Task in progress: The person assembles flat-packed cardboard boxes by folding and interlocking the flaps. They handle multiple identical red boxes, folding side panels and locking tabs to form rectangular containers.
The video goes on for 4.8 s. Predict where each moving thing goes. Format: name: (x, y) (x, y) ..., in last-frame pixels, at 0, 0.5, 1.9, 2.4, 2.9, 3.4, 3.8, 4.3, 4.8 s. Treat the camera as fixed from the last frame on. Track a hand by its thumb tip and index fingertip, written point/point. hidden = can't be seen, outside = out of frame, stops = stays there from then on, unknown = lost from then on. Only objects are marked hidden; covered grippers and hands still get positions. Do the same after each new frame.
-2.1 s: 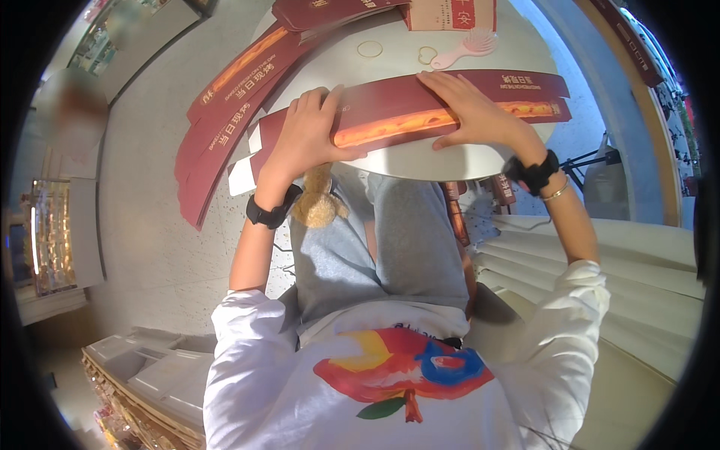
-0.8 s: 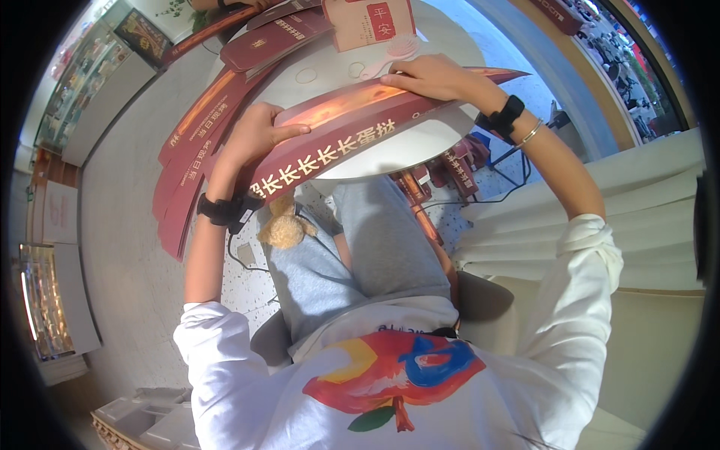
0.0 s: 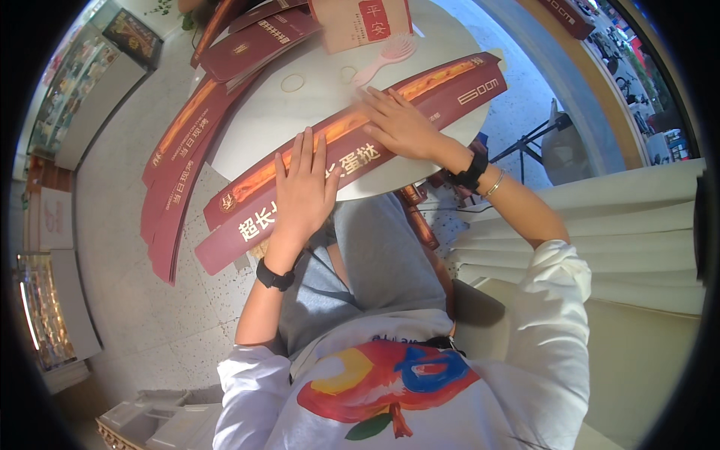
long red egg tart box: (354, 144) (369, 142) (352, 154) (359, 154) (331, 161) (364, 186) (370, 164) (399, 134) (399, 131)
right hand: (365, 129)/(354, 100) (457, 70)/(461, 51) (379, 127)/(377, 98) (451, 84)/(454, 64) (358, 208)/(349, 168) (345, 217)/(335, 182) (375, 184)/(367, 150) (430, 131)/(429, 108) (439, 118)/(422, 102)

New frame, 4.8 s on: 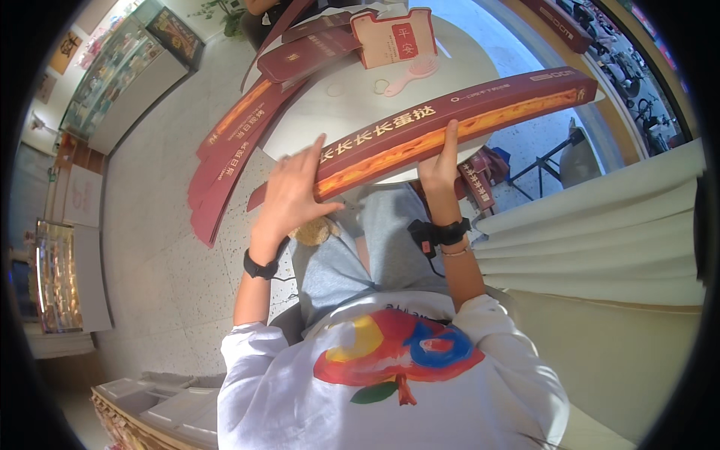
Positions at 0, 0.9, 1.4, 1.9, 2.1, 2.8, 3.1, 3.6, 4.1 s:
long red egg tart box: (422, 129) (427, 59) (386, 109) (386, 105) (370, 113) (358, 137) (359, 138) (345, 134) (346, 153)
left hand: (339, 201)/(325, 133) (367, 182)/(362, 135) (253, 190)/(251, 143) (164, 194)/(167, 174) (184, 195)/(178, 179) (184, 203)/(186, 192) (195, 193)/(198, 185) (207, 197)/(185, 196) (259, 219)/(241, 210)
right hand: (455, 121)/(443, 110) (458, 64)/(405, 51) (481, 71)/(475, 61) (477, 87)/(473, 75) (461, 91)/(456, 76) (442, 114)/(429, 103) (438, 120)/(420, 108) (426, 137)/(409, 131) (295, 203)/(268, 167)

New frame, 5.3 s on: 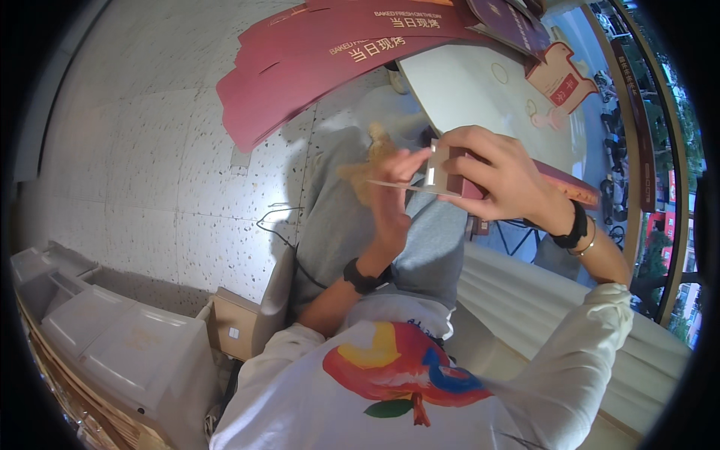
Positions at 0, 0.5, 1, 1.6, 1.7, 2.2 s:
long red egg tart box: (506, 178) (509, 180) (511, 187) (508, 192) (509, 190) (517, 191)
left hand: (400, 204)/(408, 144) (409, 183)/(406, 132) (419, 185)/(389, 132) (431, 227)/(388, 135) (428, 194)/(396, 122) (388, 174)/(444, 150)
right hand: (449, 195)/(454, 170) (460, 200)/(463, 182) (444, 204)/(432, 134) (440, 215)/(432, 153) (444, 212)/(429, 172) (444, 215)/(443, 197)

